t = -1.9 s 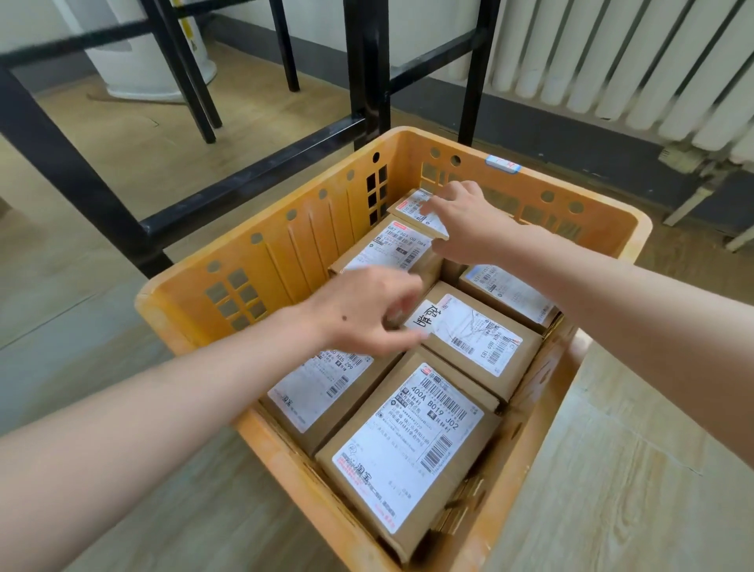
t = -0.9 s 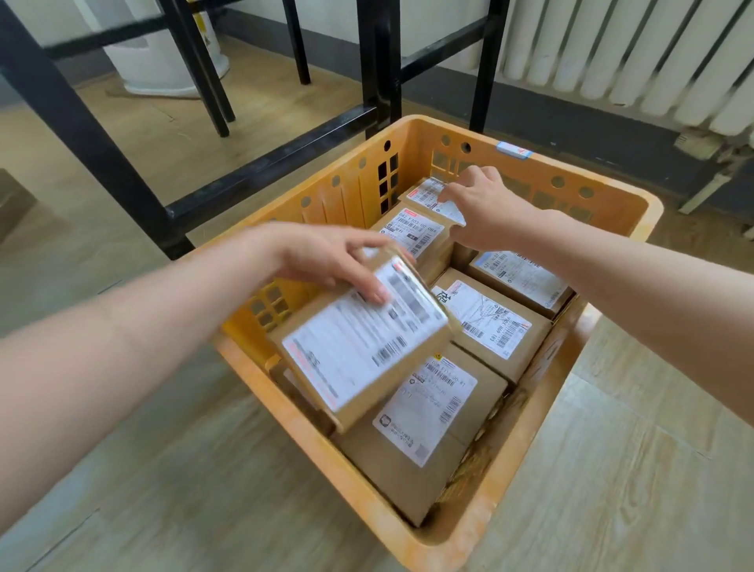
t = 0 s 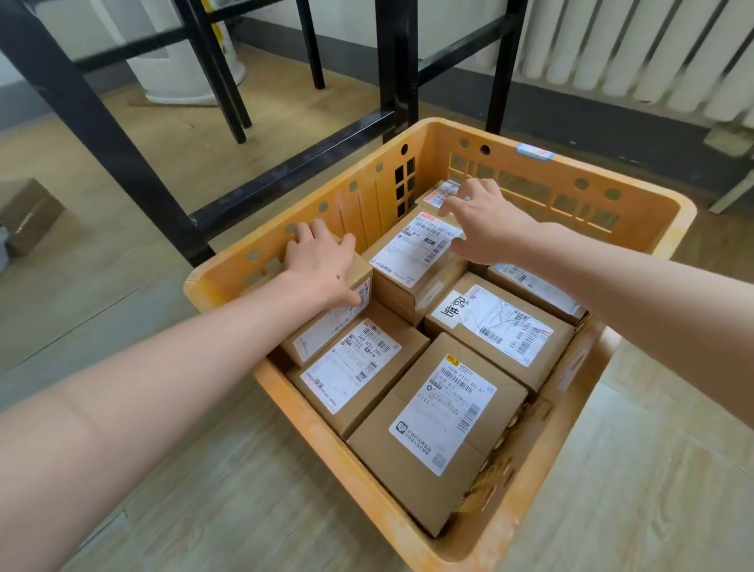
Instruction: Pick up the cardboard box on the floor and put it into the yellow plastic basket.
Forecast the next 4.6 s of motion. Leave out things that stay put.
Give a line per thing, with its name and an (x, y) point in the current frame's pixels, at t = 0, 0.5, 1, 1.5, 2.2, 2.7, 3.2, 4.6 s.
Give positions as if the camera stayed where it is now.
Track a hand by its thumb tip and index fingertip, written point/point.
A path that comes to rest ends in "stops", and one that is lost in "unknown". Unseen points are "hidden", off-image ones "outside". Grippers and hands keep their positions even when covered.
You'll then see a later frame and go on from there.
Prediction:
cardboard box with white label: (330, 309) (317, 313) (318, 310) (333, 270) (306, 301) (323, 304) (350, 329) (578, 250)
cardboard box with white label: (412, 259) (397, 261) (398, 256) (468, 293) (420, 267) (411, 257) (404, 258) (415, 253)
left hand: (360, 296)/(342, 248) (349, 304)/(335, 243) (354, 301)/(336, 227) (386, 267)/(364, 196) (352, 283)/(336, 242) (362, 276)/(342, 238) (357, 290)/(352, 301) (538, 286)/(623, 222)
right hand: (449, 245)/(439, 206) (430, 297)/(382, 229) (439, 294)/(378, 216) (489, 327)/(424, 255) (424, 298)/(373, 226) (434, 290)/(372, 226) (443, 282)/(381, 229) (606, 158)/(571, 131)

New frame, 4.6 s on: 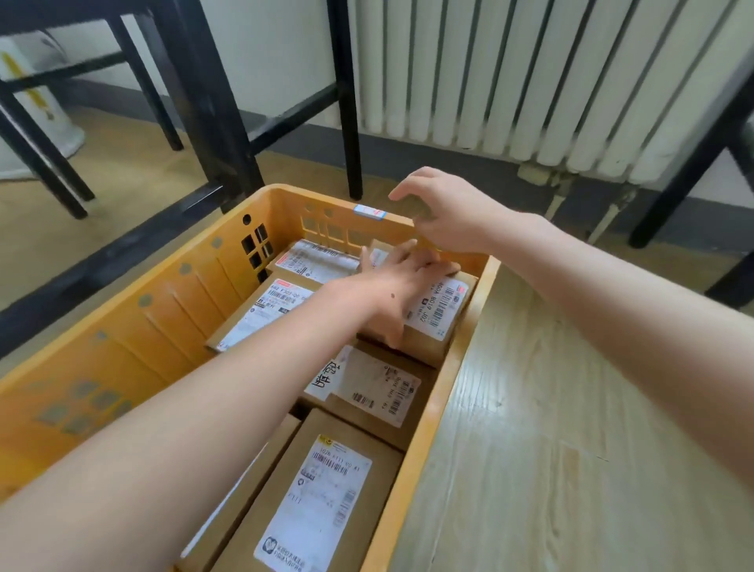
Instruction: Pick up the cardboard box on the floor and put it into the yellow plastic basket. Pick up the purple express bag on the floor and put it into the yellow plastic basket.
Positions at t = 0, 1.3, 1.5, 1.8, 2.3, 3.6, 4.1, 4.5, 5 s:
purple express bag: hidden outside outside outside outside (140, 399) (139, 423) (173, 432) (161, 447)
left hand: (395, 342)/(454, 268) outside outside outside outside (159, 380)/(136, 349) (141, 411)/(114, 410) (159, 428)/(163, 413) (182, 411)/(173, 419)
right hand: (423, 216)/(391, 193) outside outside outside outside (312, 389)/(335, 308) (310, 402)/(321, 333) (314, 398)/(325, 332) (312, 402)/(315, 344)

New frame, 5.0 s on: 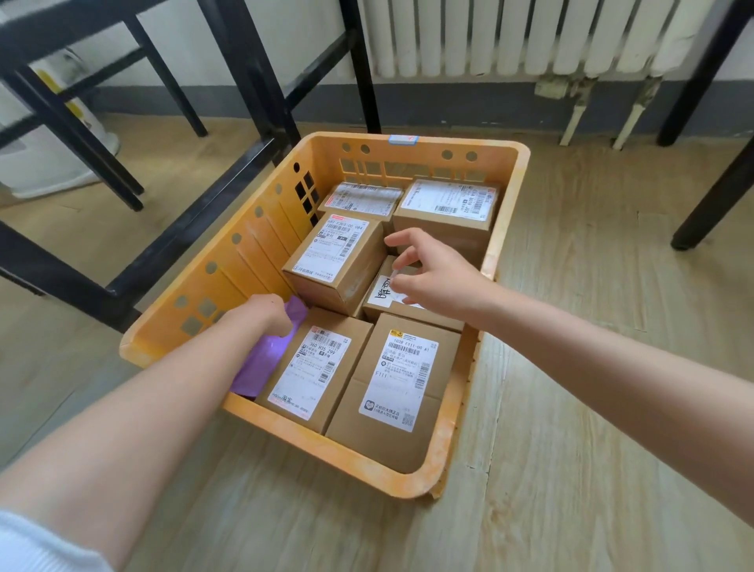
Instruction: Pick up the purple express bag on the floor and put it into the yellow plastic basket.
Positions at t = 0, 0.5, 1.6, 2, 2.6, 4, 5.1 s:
purple express bag: outside outside outside outside outside (351, 279) (288, 350)
left hand: (277, 326)/(271, 332) (419, 215)/(417, 217) outside outside outside (315, 251)/(311, 252) (260, 318)/(264, 312)
right hand: (390, 277)/(382, 238) (476, 251)/(452, 242) outside outside outside (411, 285)/(442, 190) (343, 350)/(349, 333)

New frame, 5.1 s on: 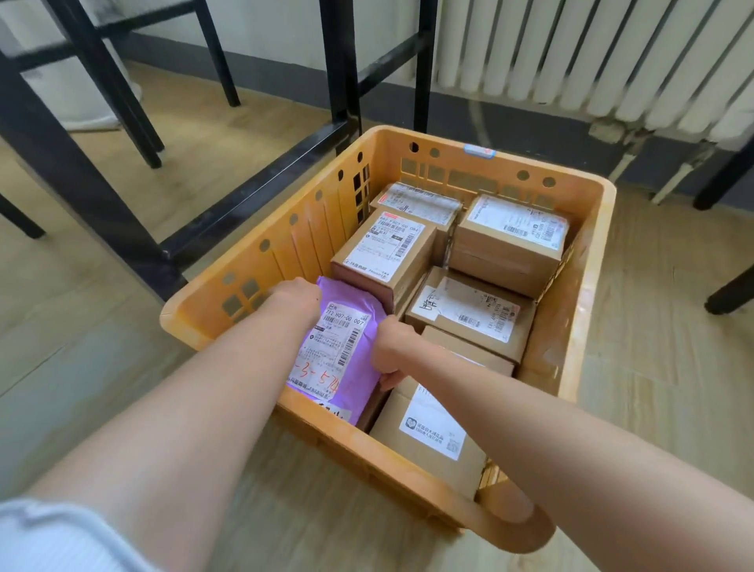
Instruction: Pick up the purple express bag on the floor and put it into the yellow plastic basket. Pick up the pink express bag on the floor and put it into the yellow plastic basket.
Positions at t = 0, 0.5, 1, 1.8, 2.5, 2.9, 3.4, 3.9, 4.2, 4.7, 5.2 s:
purple express bag: (333, 350) (336, 353) (399, 343) stops
left hand: (298, 309)/(300, 303) (322, 286)/(325, 284) (647, 254)/(610, 265) outside outside outside outside outside outside outside outside
right hand: (385, 358)/(388, 340) (403, 346)/(406, 319) (669, 298)/(655, 296) outside outside outside outside outside outside outside outside

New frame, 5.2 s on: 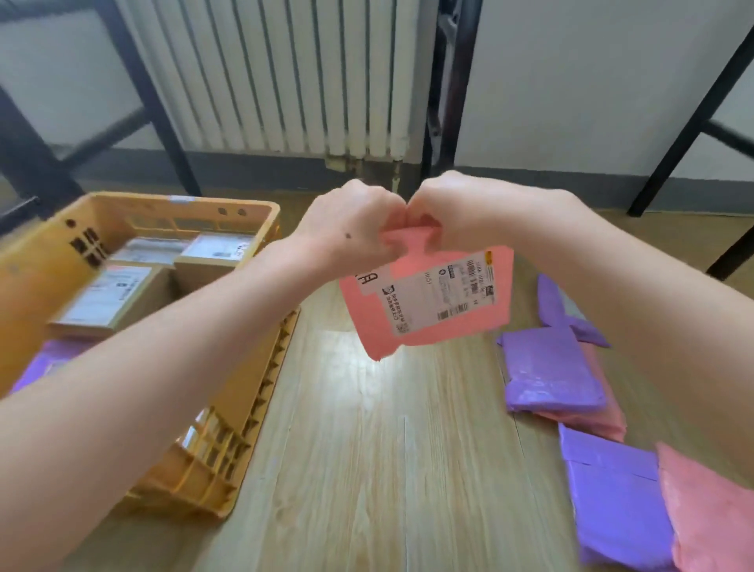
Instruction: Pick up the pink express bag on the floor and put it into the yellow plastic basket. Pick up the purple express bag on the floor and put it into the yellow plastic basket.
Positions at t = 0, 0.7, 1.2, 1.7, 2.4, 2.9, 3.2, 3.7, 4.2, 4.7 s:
pink express bag: (430, 289) (153, 245) (80, 335) (80, 392) (60, 404) (74, 416) (58, 418) (81, 368) stops
left hand: (409, 238)/(406, 232) (99, 244)/(86, 249) (28, 324)/(12, 327) (8, 413)/outside (89, 399)/(84, 342) (96, 390)/(82, 359) (87, 382)/(84, 347) (232, 290)/(213, 296) (499, 347)/(488, 354) (564, 396)/(561, 402)
right hand: (404, 252)/(410, 245) (178, 194)/(216, 113) (134, 316)/(185, 269) (120, 383)/(148, 335) (75, 402)/(50, 347) (78, 430)/(97, 367) (91, 415)/(91, 364) (225, 298)/(230, 303) (507, 357)/(509, 366) (629, 440)/(616, 416)

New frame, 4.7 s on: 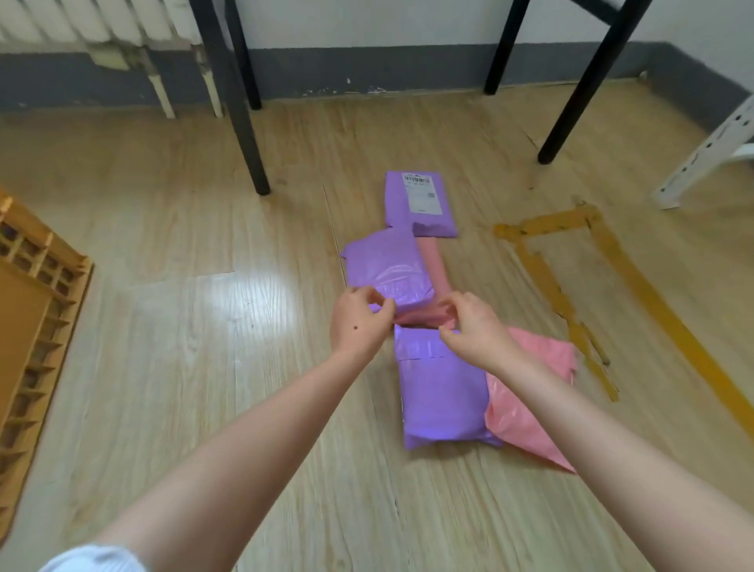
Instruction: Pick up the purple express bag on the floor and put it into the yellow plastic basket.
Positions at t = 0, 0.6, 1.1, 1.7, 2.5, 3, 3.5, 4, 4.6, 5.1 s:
purple express bag: (388, 269) (380, 275) (333, 243) (167, 213) outside outside outside outside outside outside
left hand: (386, 302)/(386, 308) (390, 322)/(374, 300) (314, 251)/(316, 248) (139, 134)/(129, 137) outside outside outside outside outside outside
right hand: (448, 330)/(441, 309) (406, 302)/(414, 290) (342, 230)/(364, 214) (206, 171)/(234, 148) outside outside outside outside outside outside

